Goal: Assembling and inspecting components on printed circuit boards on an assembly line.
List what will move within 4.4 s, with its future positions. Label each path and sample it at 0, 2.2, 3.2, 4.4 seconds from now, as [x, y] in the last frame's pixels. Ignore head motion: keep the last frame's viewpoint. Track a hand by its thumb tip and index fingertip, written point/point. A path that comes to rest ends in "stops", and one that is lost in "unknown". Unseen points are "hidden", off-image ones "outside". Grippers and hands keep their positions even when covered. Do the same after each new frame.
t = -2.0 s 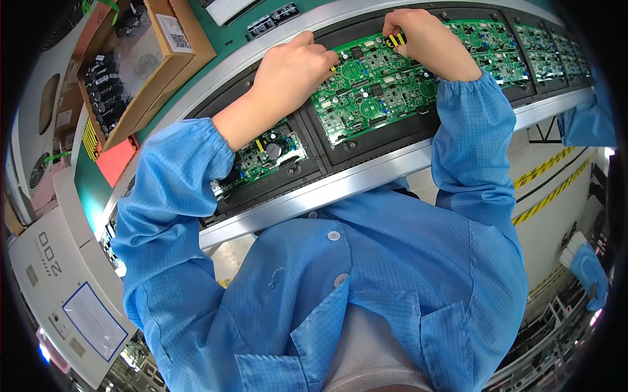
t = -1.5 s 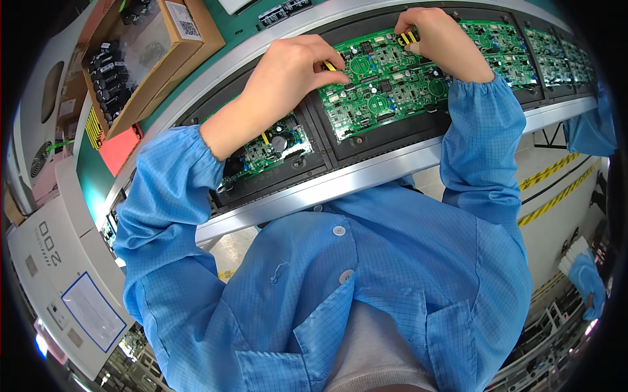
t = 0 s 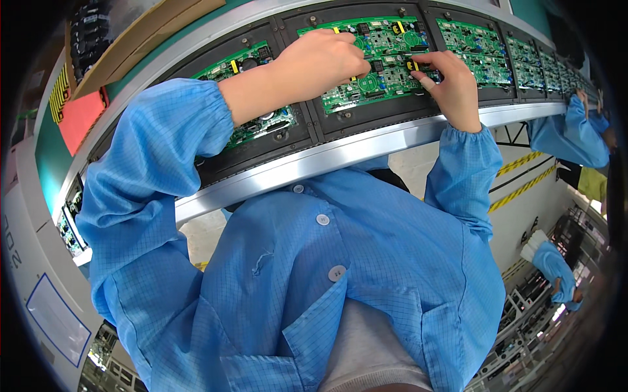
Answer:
large black cylindrical capacitor: hidden hidden [500, 7] [436, 26]

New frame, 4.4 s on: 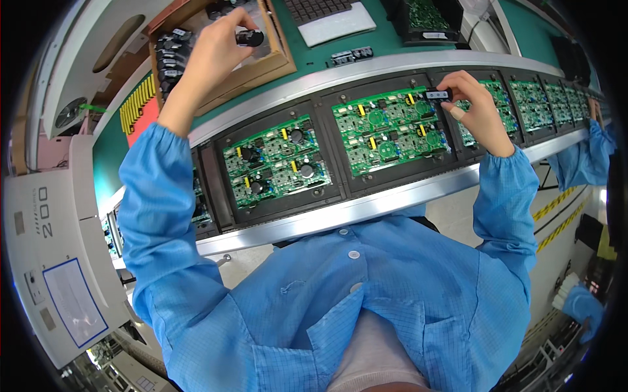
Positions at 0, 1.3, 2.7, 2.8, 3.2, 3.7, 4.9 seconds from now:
large black cylindrical capacitor: [438, 95] [426, 103] stops
large black cylindrical capacitor: [249, 38] [374, 111] stops
left hand: [253, 49]/[254, 25] [372, 120]/[377, 103] [369, 126]/[377, 110] [369, 126]/[377, 108] [362, 123]/[374, 105] [237, 21]/outside [333, 173]/[334, 140]
right hand: [447, 107]/[442, 87] [425, 110]/[418, 93] [423, 114]/[416, 96] [423, 112]/[418, 96] [420, 113]/[416, 96] [427, 114]/[422, 97] [360, 184]/[348, 145]

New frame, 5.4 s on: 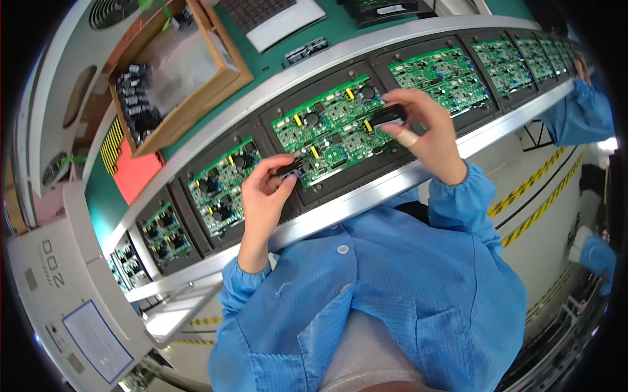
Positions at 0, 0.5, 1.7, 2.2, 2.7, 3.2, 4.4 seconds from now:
large black cylindrical capacitor: [287, 170] [326, 154] stops
large black cylindrical capacitor: [389, 116] [392, 127] [385, 127] [382, 132] [384, 129] stops
left hand: [294, 179]/[288, 158] [331, 165]/[332, 144] [331, 164]/[337, 147] [332, 165]/[337, 148] [333, 164]/[338, 147] [335, 165]/[339, 148] [322, 152]/[327, 140]
right hand: [383, 134]/[383, 105] [398, 139]/[391, 117] [383, 138]/[380, 119] [381, 143]/[378, 120] [383, 138]/[381, 120] [389, 198]/[386, 187] [448, 151]/[448, 141]

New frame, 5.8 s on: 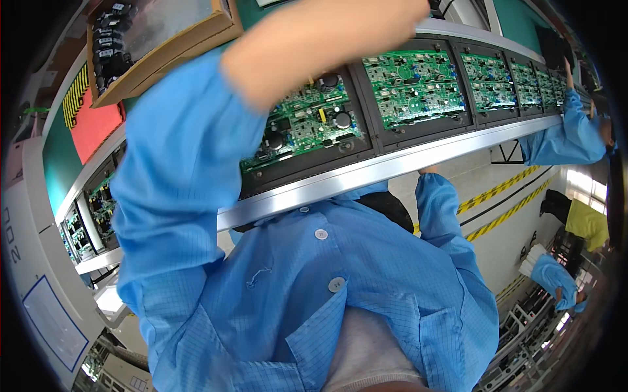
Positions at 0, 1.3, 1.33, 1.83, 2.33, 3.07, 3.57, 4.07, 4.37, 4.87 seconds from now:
left hand: [397, 21]/[396, 17] outside outside outside outside [397, 69]/[401, 63] [380, 93]/[388, 91] [378, 95]/[388, 96] [381, 99]/[385, 99] [381, 100]/[382, 98]
right hand: [411, 147]/[413, 136] outside outside outside [456, 96]/[457, 88] [449, 94]/[453, 87] [448, 94]/[451, 85] [448, 96]/[452, 86] [446, 94]/[450, 88] [443, 93]/[448, 89]

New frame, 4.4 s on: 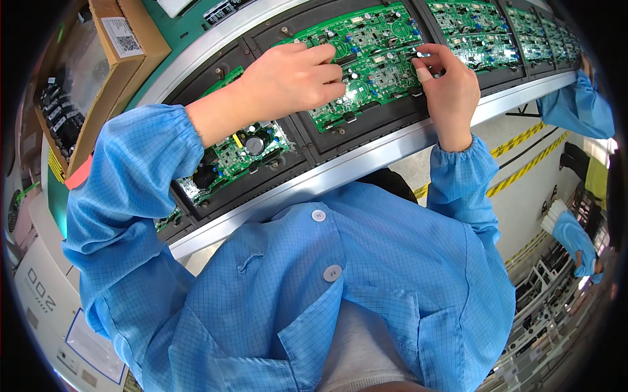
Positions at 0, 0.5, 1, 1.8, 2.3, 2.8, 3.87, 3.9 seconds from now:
small black block component: hidden hidden hidden hidden hidden outside [409, 12] [409, 12]
left hand: [318, 90]/[321, 90] [319, 90]/[318, 89] [323, 88]/[337, 85] [334, 86]/[347, 83] outside outside [338, 21]/[344, 17] [340, 22]/[346, 18]
right hand: [418, 61]/[422, 51] [412, 59]/[419, 53] [411, 60]/[417, 54] [416, 40]/[413, 19] outside outside [416, 15]/[405, 3] [417, 15]/[405, 3]

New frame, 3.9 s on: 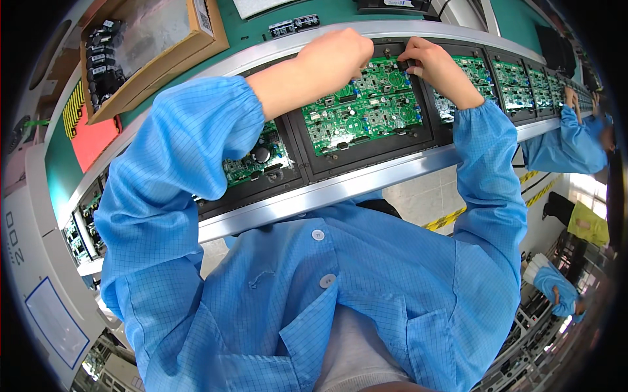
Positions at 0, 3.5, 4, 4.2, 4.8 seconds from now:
right hand: [409, 68]/[402, 56] [88, 99]/[90, 95] [85, 101]/[88, 99] [89, 102]/[87, 98] [161, 17]/[141, 11]

